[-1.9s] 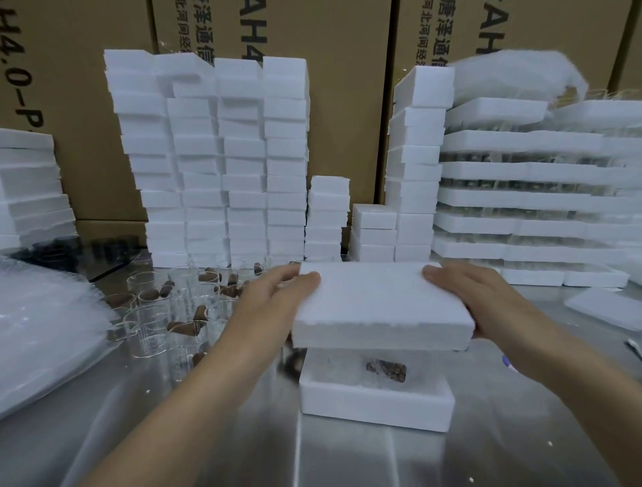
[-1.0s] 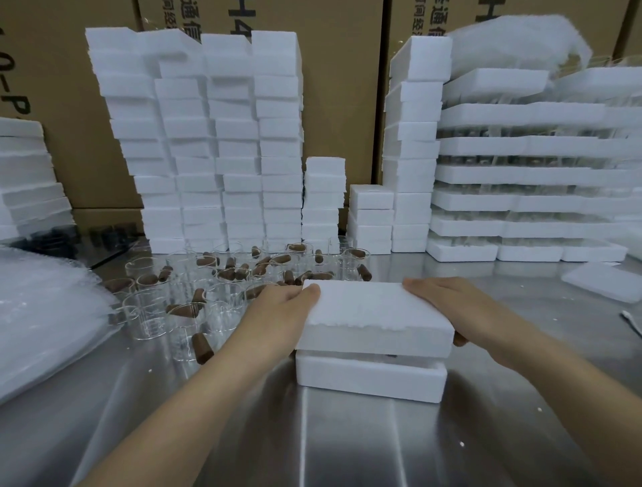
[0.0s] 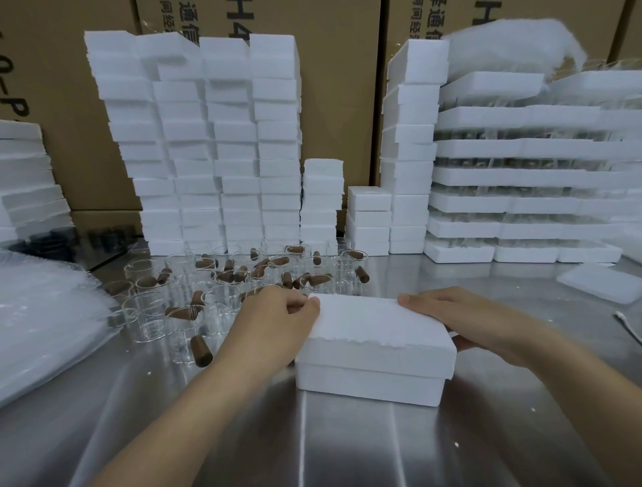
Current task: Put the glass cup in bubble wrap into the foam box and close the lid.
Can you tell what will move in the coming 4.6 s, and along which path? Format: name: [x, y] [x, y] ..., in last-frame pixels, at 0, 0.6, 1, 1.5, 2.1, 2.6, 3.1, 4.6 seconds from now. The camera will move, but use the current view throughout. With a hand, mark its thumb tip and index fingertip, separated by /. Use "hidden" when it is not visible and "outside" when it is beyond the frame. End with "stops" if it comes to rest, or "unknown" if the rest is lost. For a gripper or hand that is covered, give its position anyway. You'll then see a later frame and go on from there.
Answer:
white foam box lid: [375, 334] [388, 334] [392, 333] [380, 309] [395, 286] [410, 212] hidden hidden
white foam box base: [369, 384] [388, 386] [392, 386] [384, 352] [401, 321] [409, 235] hidden hidden
left hand: [314, 298]/[297, 337] [331, 297]/[337, 282] [367, 381]/[364, 293] [335, 348]/[346, 301] [376, 366]/[360, 257] [359, 308]/[319, 211] unknown
right hand: [403, 291]/[402, 320] [445, 370]/[399, 303] [453, 380]/[399, 301] [444, 358]/[400, 292] [442, 319]/[414, 281] [456, 250]/[447, 199] unknown

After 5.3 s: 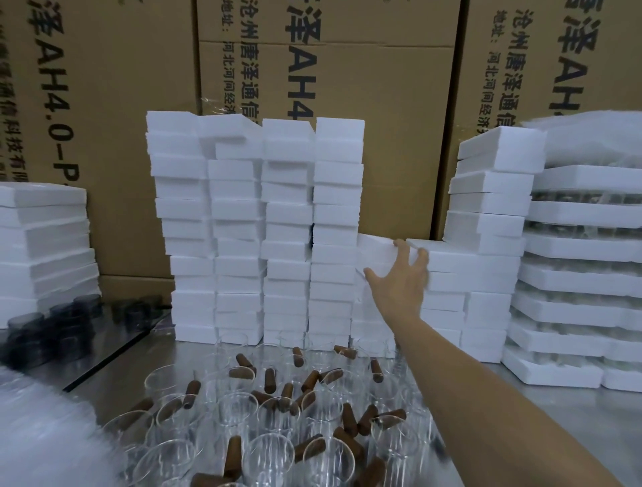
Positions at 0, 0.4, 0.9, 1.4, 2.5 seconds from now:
white foam box base: hidden hidden [542, 364] [577, 422] outside

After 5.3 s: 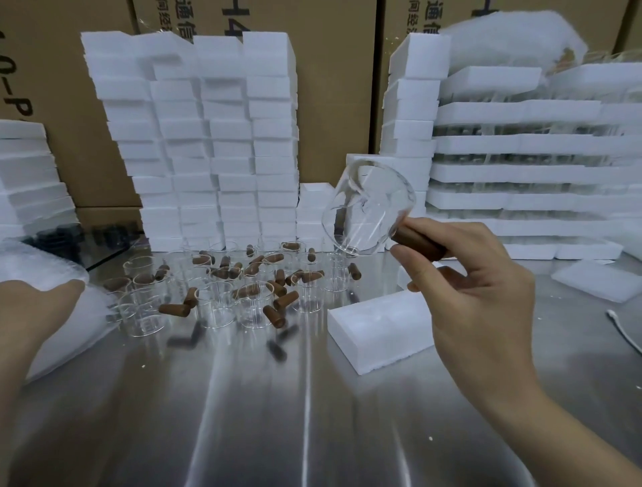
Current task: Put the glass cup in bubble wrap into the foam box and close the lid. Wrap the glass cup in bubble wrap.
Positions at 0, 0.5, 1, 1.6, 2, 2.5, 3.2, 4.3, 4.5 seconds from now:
glass cup with wooden handle: hidden hidden [363, 234] [325, 256] [315, 261] [335, 263] [344, 279] [342, 292] [333, 288]
clear bubble wrap pouch: hidden hidden [294, 426] [284, 436] stops

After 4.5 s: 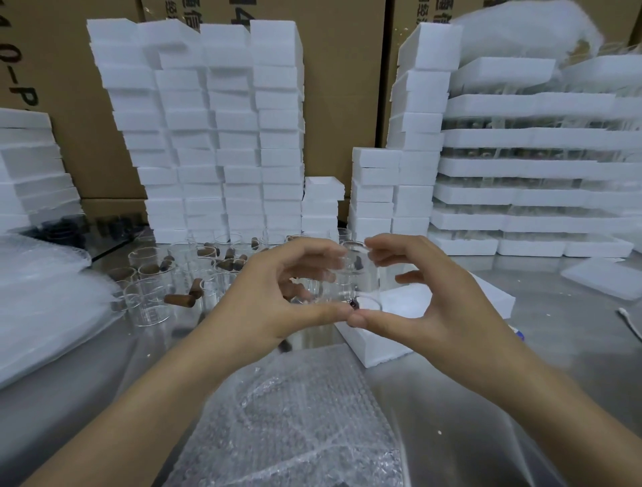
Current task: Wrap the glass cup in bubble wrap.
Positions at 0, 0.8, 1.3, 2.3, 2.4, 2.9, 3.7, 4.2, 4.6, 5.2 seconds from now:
glass cup with wooden handle: [346, 275] [415, 231] [359, 248] [356, 254] [357, 254] [362, 268] [357, 291] [363, 287] [355, 276] [334, 276]
clear bubble wrap pouch: [296, 422] [309, 443] [315, 295] [277, 307] [280, 314] [316, 317] [318, 292] [313, 269] [325, 292] [345, 287]
left hand: [353, 311]/[345, 254] [366, 393]/[329, 393] [314, 243]/[310, 252] [288, 238]/[262, 187] [309, 260]/[293, 214] [323, 286]/[315, 294] [335, 280]/[347, 272] [366, 304]/[384, 298] [313, 251]/[298, 204] [326, 287]/[326, 245]
right hand: [352, 316]/[365, 248] [423, 249]/[408, 265] [386, 265]/[374, 287] [377, 280]/[352, 290] [378, 281]/[353, 289] [383, 281]/[372, 299] [377, 295]/[376, 315] [372, 300]/[384, 329] [372, 288]/[374, 316] [363, 315]/[354, 316]

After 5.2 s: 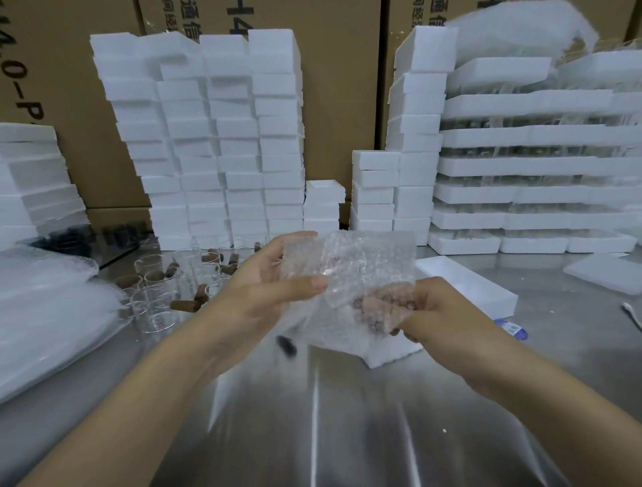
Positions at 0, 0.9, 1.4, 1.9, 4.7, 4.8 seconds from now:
glass cup with wooden handle: [336, 278] [307, 276] [297, 276] [312, 285] [321, 289] [321, 288]
clear bubble wrap pouch: [346, 288] [322, 284] [320, 295] [342, 309] [363, 298] [364, 299]
left hand: [329, 289]/[328, 248] [324, 260]/[337, 256] [317, 257]/[288, 243] [343, 295]/[332, 267] [328, 266]/[319, 249] [329, 264]/[326, 253]
right hand: [366, 316]/[357, 317] [345, 340]/[336, 344] [381, 316]/[395, 310] [376, 286]/[371, 298] unknown

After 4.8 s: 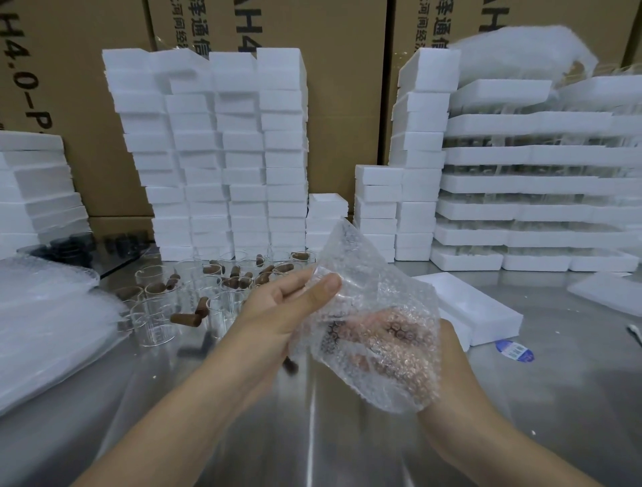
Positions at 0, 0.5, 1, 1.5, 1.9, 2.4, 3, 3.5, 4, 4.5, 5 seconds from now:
white foam box base: [456, 329] [456, 329] [456, 329] [456, 329] [456, 329] [456, 329] [410, 342] [396, 409] [388, 423] [387, 422] [388, 399]
white foam box lid: [472, 305] [472, 305] [472, 305] [472, 305] [472, 305] [472, 305] [472, 305] [472, 305] [472, 305] [472, 305] [454, 307]
glass cup with wooden handle: [326, 306] [310, 296] [326, 303] [346, 313] [342, 312] [352, 314] [430, 274] [382, 322] [368, 359] [353, 358] [359, 362]
clear bubble wrap pouch: [369, 318] [356, 297] [356, 302] [347, 318] [339, 317] [352, 320] [428, 271] [382, 325] [371, 362] [357, 359] [369, 362]
left hand: [335, 282]/[331, 269] [307, 254]/[313, 261] [320, 270]/[324, 264] [341, 283]/[355, 301] [342, 284]/[344, 285] [359, 307]/[353, 294] [384, 376]/[383, 331] [368, 360]/[329, 360] [335, 347]/[345, 322] [370, 358]/[370, 314] [372, 370]/[364, 316]

